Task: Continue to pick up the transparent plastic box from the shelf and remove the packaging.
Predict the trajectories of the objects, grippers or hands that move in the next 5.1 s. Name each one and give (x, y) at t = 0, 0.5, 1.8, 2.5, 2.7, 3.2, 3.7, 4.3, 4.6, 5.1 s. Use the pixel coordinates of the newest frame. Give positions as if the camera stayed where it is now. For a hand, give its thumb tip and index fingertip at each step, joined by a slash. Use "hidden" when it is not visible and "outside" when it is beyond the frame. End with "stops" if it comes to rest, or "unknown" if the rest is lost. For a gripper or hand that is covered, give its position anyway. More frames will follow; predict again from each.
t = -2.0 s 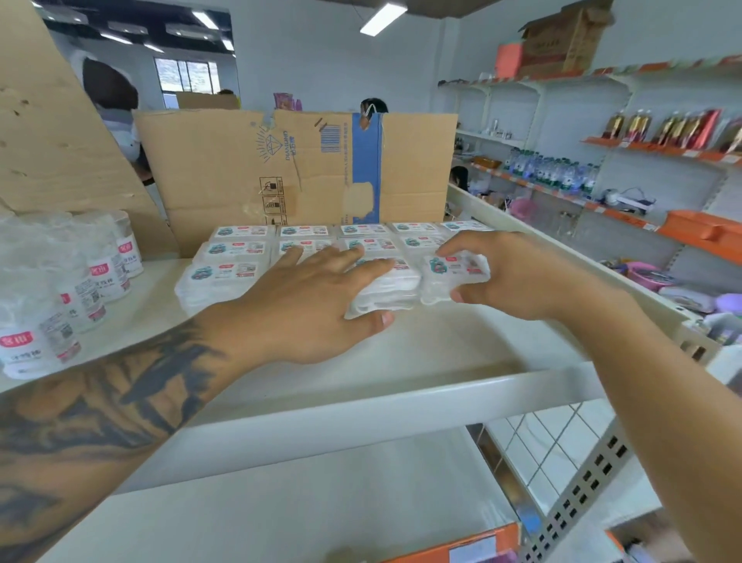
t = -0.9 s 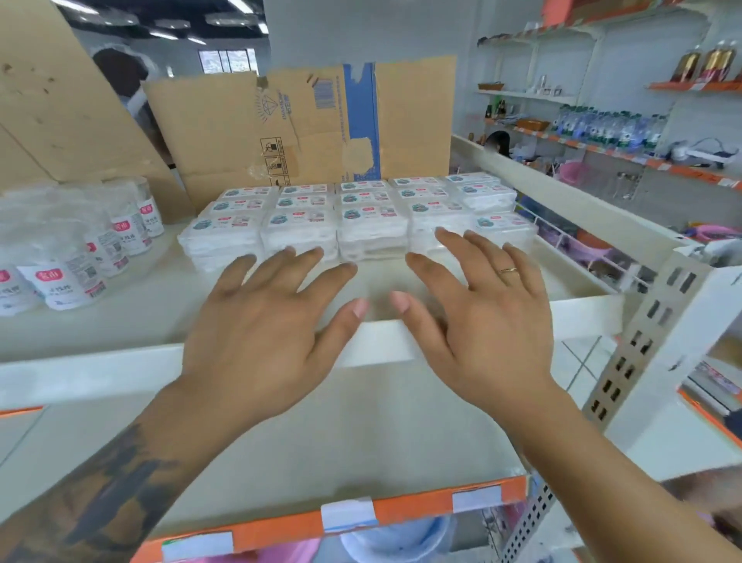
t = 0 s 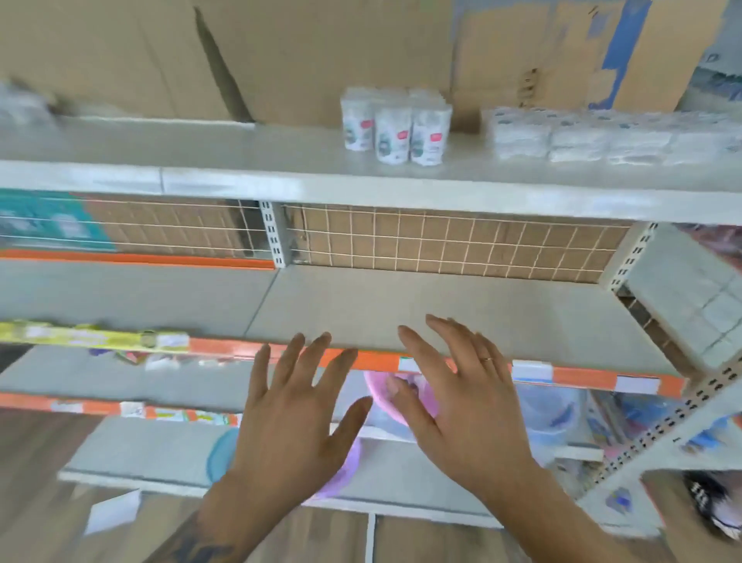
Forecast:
flat clear plastic box with label: hidden hidden outside outside outside outside outside (149, 373) (260, 436) (494, 467)
flat clear plastic box with label: hidden hidden outside outside outside outside outside (127, 335) (223, 365) (434, 386)
left hand: (358, 401)/(342, 359) (70, 480)/(52, 441) outside outside outside outside outside (124, 355)/(143, 318) (221, 393)/(247, 350) (438, 418)/(458, 370)
right hand: (401, 371)/(410, 330) (110, 451)/(130, 401) outside outside outside outside outside/(4, 292) (138, 387)/(162, 351) (245, 446)/(276, 411) (464, 469)/(518, 446)

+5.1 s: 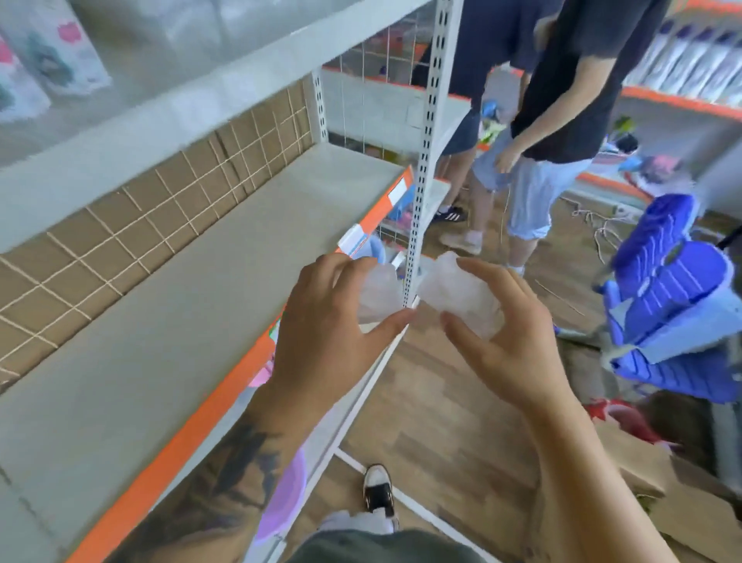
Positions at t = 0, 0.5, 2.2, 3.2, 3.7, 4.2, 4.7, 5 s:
flat clear plastic box with label: (460, 294) (503, 140) hidden outside outside outside outside outside
flat clear plastic box with label: (379, 293) (449, 124) hidden hidden outside outside outside outside
left hand: (410, 308)/(372, 266) (478, 140)/(440, 103) unknown
right hand: (446, 317)/(459, 266) (490, 162)/(502, 118) unknown

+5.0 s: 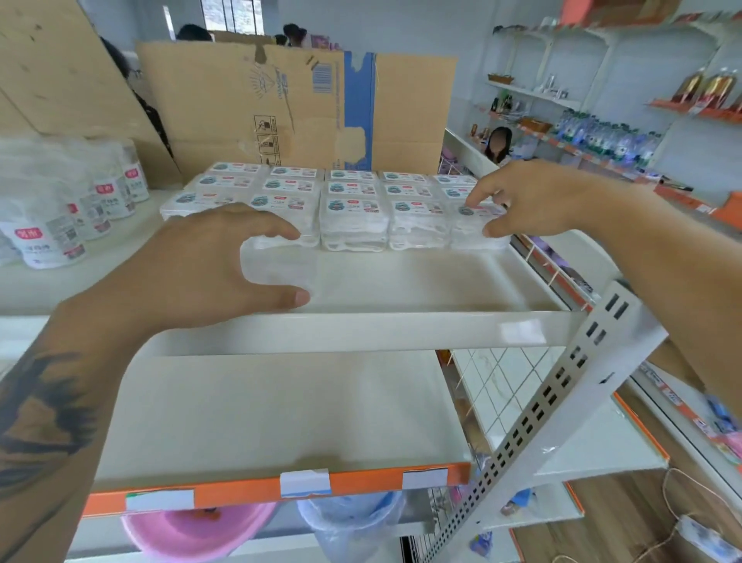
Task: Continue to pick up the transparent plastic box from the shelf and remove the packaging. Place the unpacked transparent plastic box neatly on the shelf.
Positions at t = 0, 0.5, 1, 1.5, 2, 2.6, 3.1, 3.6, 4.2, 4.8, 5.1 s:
flat clear plastic box with label: (278, 265) (299, 272) (360, 254) (458, 245) (478, 229) (475, 263) (484, 275) (418, 342) hidden hidden hidden
left hand: (319, 298)/(303, 237) (312, 276)/(311, 257) (348, 198)/(350, 235) (422, 237)/(418, 246) (447, 308)/(415, 274) (411, 319)/(381, 282) (411, 321)/(379, 288) (40, 462)/(60, 389) unknown
right hand: (486, 229)/(467, 204) (430, 222)/(420, 190) (392, 252)/(399, 220) (471, 231)/(488, 230) (458, 251)/(475, 191) (487, 268)/(466, 247) (450, 270)/(465, 244) (132, 428)/(197, 342) unknown

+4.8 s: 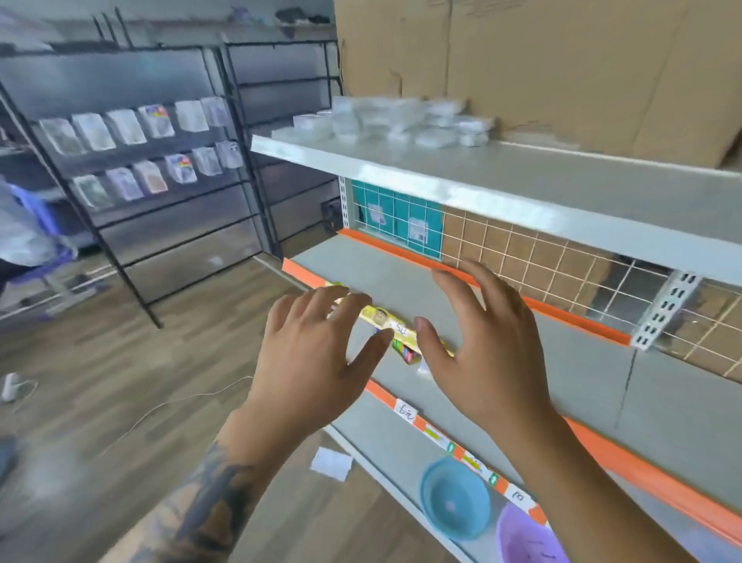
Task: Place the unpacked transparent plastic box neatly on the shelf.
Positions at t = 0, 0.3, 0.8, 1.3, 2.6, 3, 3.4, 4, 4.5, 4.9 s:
round clear plastic jar with label: (405, 115) (405, 115) (405, 115) (398, 112) (433, 212) (476, 356) (552, 406) (733, 494) outside outside
flat clear plastic box with label: hidden (346, 123) (346, 123) (352, 118) (366, 204) (396, 325) (473, 359) (605, 403) outside outside
left hand: (384, 329)/(367, 307) (353, 259)/(342, 246) (336, 158)/(329, 148) (349, 119)/(353, 106) (358, 215)/(377, 178) (386, 341)/(412, 297) (469, 372)/(497, 331) (602, 406)/(629, 376) outside outside
right hand: (427, 319)/(439, 280) (396, 246)/(407, 215) (368, 155)/(383, 130) (375, 114)/(395, 96) (399, 221)/(424, 190) (438, 362)/(476, 329) (516, 396)/(563, 374) (681, 470)/outside outside unknown

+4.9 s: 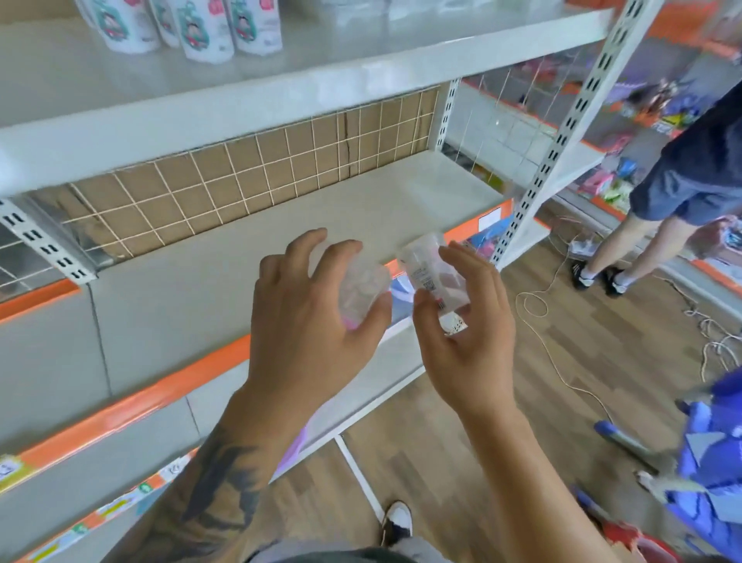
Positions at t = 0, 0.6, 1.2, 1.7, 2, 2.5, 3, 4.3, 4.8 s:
round clear plastic jar with label: (435, 274) (562, 128) outside outside outside outside outside (138, 8) (139, 7)
flat clear plastic box with label: (362, 290) (442, 157) (393, 52) (364, 66) (346, 75) stops
left hand: (384, 295)/(355, 249) (545, 135)/(514, 89) outside outside outside outside outside (146, 93)/(101, 107) (154, 92)/(107, 101)
right hand: (428, 296)/(442, 253) (561, 145)/(583, 100) outside outside outside outside outside outside outside

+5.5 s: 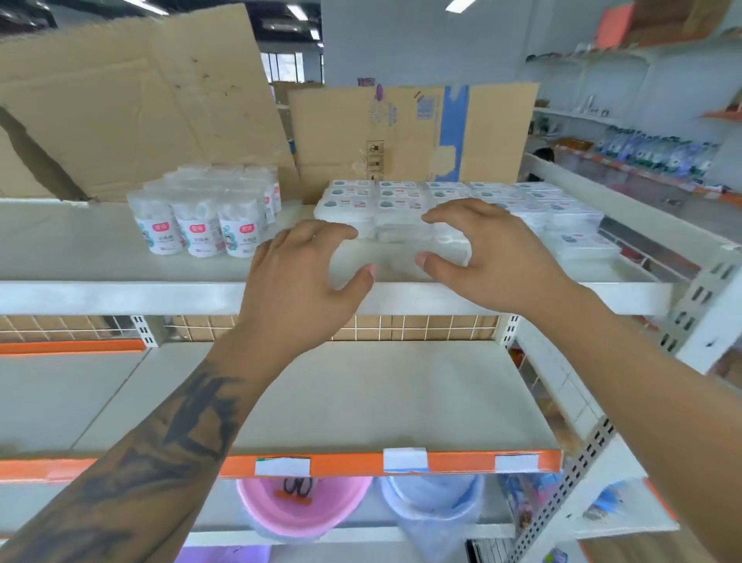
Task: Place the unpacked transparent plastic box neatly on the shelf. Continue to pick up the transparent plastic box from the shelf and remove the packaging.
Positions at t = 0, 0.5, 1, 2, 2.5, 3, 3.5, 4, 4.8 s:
flat clear plastic box with label: (373, 258) (393, 243) (438, 203) (511, 240) (517, 253) (532, 242) (540, 242) (540, 242) hidden
left hand: (371, 265)/(355, 235) (439, 247)/(436, 231) (474, 174)/(474, 196) (508, 269)/(465, 262) (559, 259)/(518, 235) (586, 265)/(544, 231) (589, 254)/(548, 233) (401, 320)/(365, 297) outside
right hand: (419, 256)/(423, 223) (464, 242)/(467, 250) (537, 192)/(528, 194) (522, 261)/(513, 216) (547, 258)/(549, 249) (568, 262)/(581, 243) (576, 257)/(586, 239) (454, 312)/(452, 278) outside

